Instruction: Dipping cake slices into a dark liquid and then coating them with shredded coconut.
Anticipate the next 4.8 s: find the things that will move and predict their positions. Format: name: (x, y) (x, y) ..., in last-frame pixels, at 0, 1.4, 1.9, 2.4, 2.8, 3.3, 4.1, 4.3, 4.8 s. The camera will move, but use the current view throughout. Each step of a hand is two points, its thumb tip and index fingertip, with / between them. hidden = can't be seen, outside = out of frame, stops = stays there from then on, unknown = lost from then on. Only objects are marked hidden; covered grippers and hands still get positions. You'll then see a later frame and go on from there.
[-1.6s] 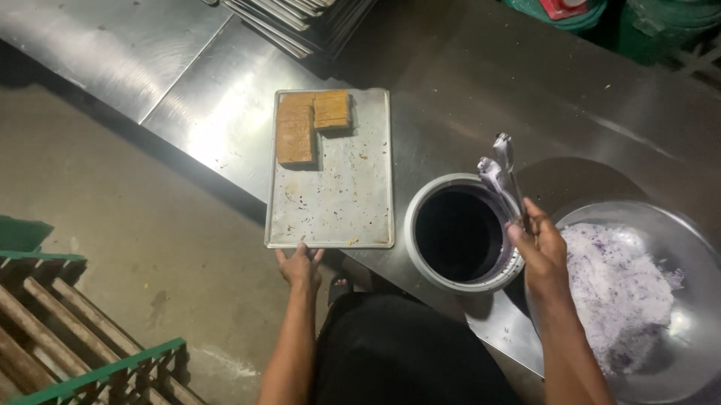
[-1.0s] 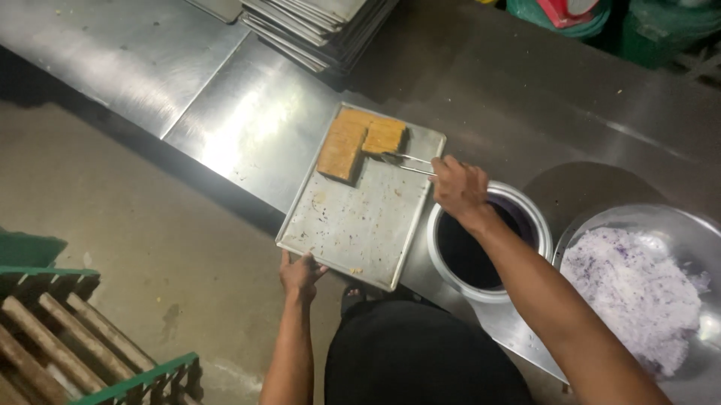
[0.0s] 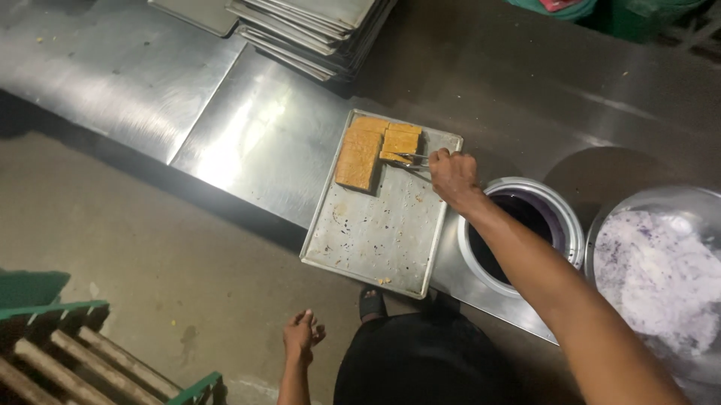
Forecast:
metal tongs: (417, 162) (543, 265) (539, 267) (539, 271) (543, 267) (540, 279) (571, 290) (573, 292) (552, 300)
cake slice: (397, 158) (518, 252) (513, 253) (511, 252) (514, 247) (518, 240) (556, 250) (562, 250) (538, 258)
left hand: (308, 311)/(307, 310) (320, 340)/(318, 342) (322, 356)/(320, 358) (325, 356)/(325, 359) (325, 349)/(323, 352) stops
right hand: (441, 170)/(440, 162) (558, 283)/(565, 283) (559, 289)/(566, 286) (556, 292)/(566, 289) (561, 295)/(567, 286) (548, 310)/(562, 296) (580, 324)/(601, 314) (577, 324)/(600, 316) (556, 332)/(576, 323)

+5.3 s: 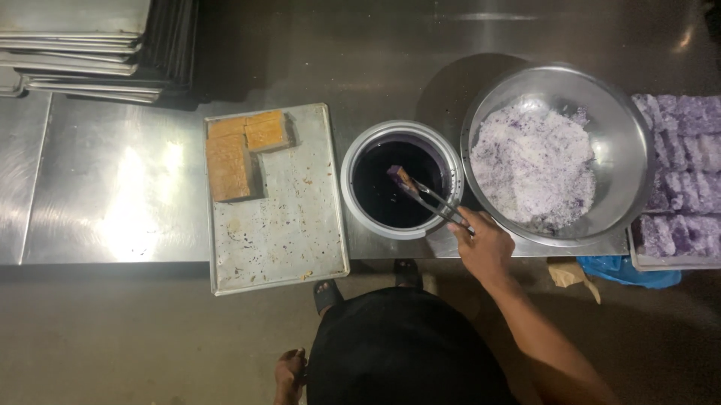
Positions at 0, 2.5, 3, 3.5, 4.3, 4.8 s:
metal tongs: (435, 202) (260, 131) (271, 135) (401, 135) (425, 176) (426, 179)
cake slice: (402, 179) (537, 140) stops
cake slice: hidden (240, 138) (248, 139) (361, 128) (395, 173) (395, 173)
right hand: (451, 225)/(460, 209) (286, 132)/(281, 121) (296, 136)/(294, 130) (424, 152)/(430, 131) (451, 193)/(451, 183) (450, 196)/(449, 185)

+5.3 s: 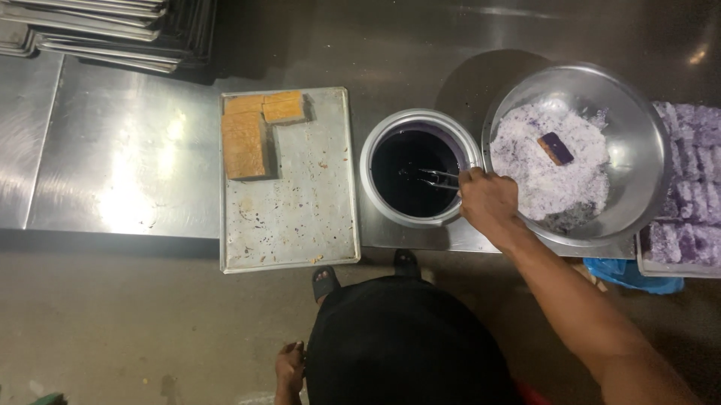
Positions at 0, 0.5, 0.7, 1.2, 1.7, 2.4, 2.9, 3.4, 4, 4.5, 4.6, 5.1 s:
metal tongs: (443, 179) (447, 184) (451, 185) (447, 183) (456, 195) (456, 206) (459, 205) (457, 204) (557, 168) (545, 123) (497, 107) (303, 121)
cake slice: (408, 173) (418, 173) (421, 178) (414, 176) (420, 164) (417, 177) (422, 179) (423, 180) (523, 135) (534, 137) stops
left hand: (300, 340)/(303, 342) (299, 339)/(303, 343) (299, 337)/(303, 339) (301, 340)/(306, 345) (295, 335)/(301, 337) (299, 338)/(298, 344) (303, 338)/(302, 340) (301, 336)/(304, 334) (309, 340)/(307, 344) (301, 338)/(302, 342) (301, 342)/(302, 346) (292, 371)/(298, 375)
right hand: (464, 196)/(467, 185) (470, 201)/(474, 191) (472, 203)/(474, 190) (469, 204)/(473, 192) (469, 219)/(478, 202) (470, 230)/(479, 213) (473, 230)/(484, 213) (473, 229)/(483, 212) (560, 195)/(574, 182) (550, 163)/(573, 140) (510, 145)/(530, 118) (330, 124)/(324, 109)

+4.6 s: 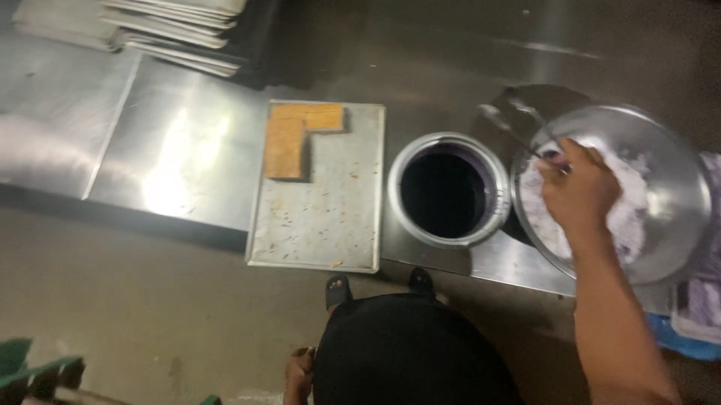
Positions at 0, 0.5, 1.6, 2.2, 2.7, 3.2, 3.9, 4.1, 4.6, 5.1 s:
metal tongs: (524, 129) (337, 130) (406, 126) (481, 198) (479, 203) (479, 204) (490, 207) (497, 208) (494, 217) (487, 221)
cake slice: (323, 125) (323, 125) (369, 116) (453, 190) (450, 193) (448, 197) (454, 185) (458, 174) (455, 182) (445, 193)
left hand: (310, 346)/(311, 350) (299, 374)/(304, 378) (311, 373)/(308, 381) (305, 338)/(306, 339) (315, 361)/(318, 357) (310, 347)/(309, 350) (317, 343)/(319, 349) stops
right hand: (534, 166)/(556, 142) (362, 136)/(357, 121) (429, 141)/(434, 129) (497, 215)/(506, 209) (499, 222)/(505, 216) (499, 223)/(506, 216) (509, 230)/(517, 217) (508, 234)/(520, 219) (505, 242)/(518, 226) (499, 245)/(511, 229)

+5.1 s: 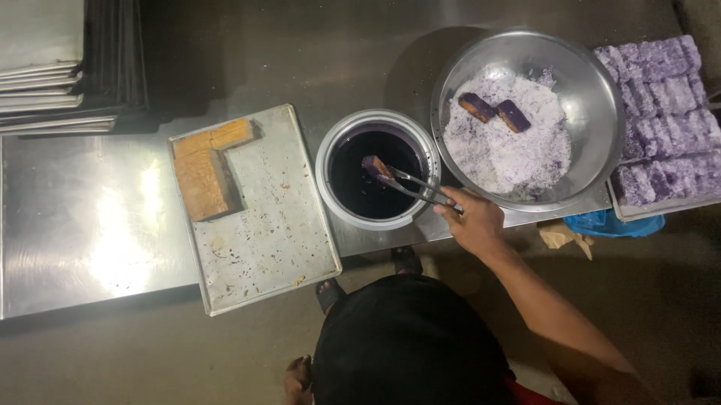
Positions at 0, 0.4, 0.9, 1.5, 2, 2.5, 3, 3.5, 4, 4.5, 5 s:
metal tongs: (418, 188) (419, 188) (458, 171) (505, 121) (230, 200) (204, 202) (207, 204) (260, 177) (402, 158) (400, 163) (399, 165)
cake slice: (376, 169) (378, 169) (419, 142) (475, 122) stops
cake slice: (210, 213) (210, 213) (210, 213) (210, 213) (210, 213) (210, 213) (207, 198) (223, 169) (377, 155) hidden hidden
left hand: (306, 351)/(309, 352) (302, 353)/(305, 354) (306, 349)/(309, 354) (306, 344)/(307, 346) (302, 372)/(306, 373) (309, 381)/(315, 382) (302, 376)/(307, 378) (310, 377)/(315, 379) (302, 350)/(306, 351) (307, 357)/(310, 359) (309, 354)/(310, 358)
right hand: (435, 208)/(443, 189) (437, 210)/(444, 191) (475, 200)/(478, 183) (522, 145)/(532, 129) (264, 200)/(258, 184) (239, 200)/(230, 189) (236, 198)/(232, 190) (293, 182)/(291, 168) (421, 170)/(430, 160) (417, 175)/(428, 172) (418, 177)/(426, 171)

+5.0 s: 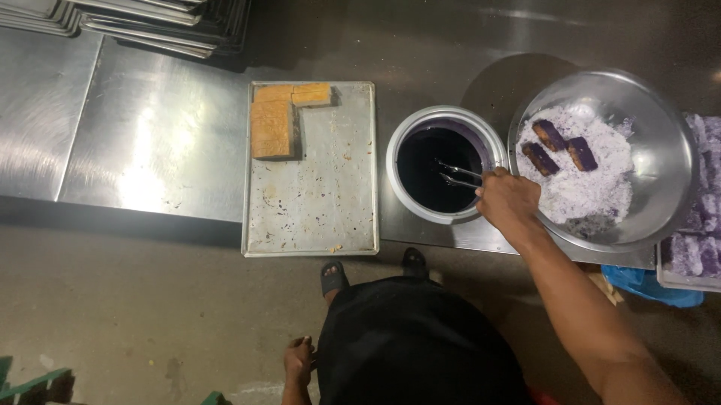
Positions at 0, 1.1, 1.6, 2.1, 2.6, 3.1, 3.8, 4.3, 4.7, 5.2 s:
metal tongs: (463, 177) (489, 177) (496, 177) (481, 193) (551, 189) (637, 170) (339, 97) (313, 91) (335, 93) (468, 161)
cake slice: hidden (458, 143) (464, 138) (444, 169) (524, 137) (594, 161) stops
cake slice: (311, 98) (311, 98) (311, 98) (311, 98) (311, 98) (311, 98) (311, 98) (300, 89) (300, 88) (437, 150)
left hand: (309, 334)/(308, 338) (311, 328)/(311, 332) (310, 329)/(310, 332) (309, 328)/(310, 330) (306, 326)/(305, 329) (300, 326)/(301, 328) (292, 350)/(294, 352) (296, 374)/(298, 378) (288, 360)/(289, 364) (296, 325)/(301, 328)
right hand: (479, 193)/(488, 190) (497, 206)/(510, 190) (502, 205)/(515, 189) (496, 215)/(507, 198) (568, 214)/(577, 201) (635, 199)/(658, 201) (368, 108)/(363, 93) (341, 94)/(338, 85) (363, 107)/(365, 101) (491, 178)/(498, 169)

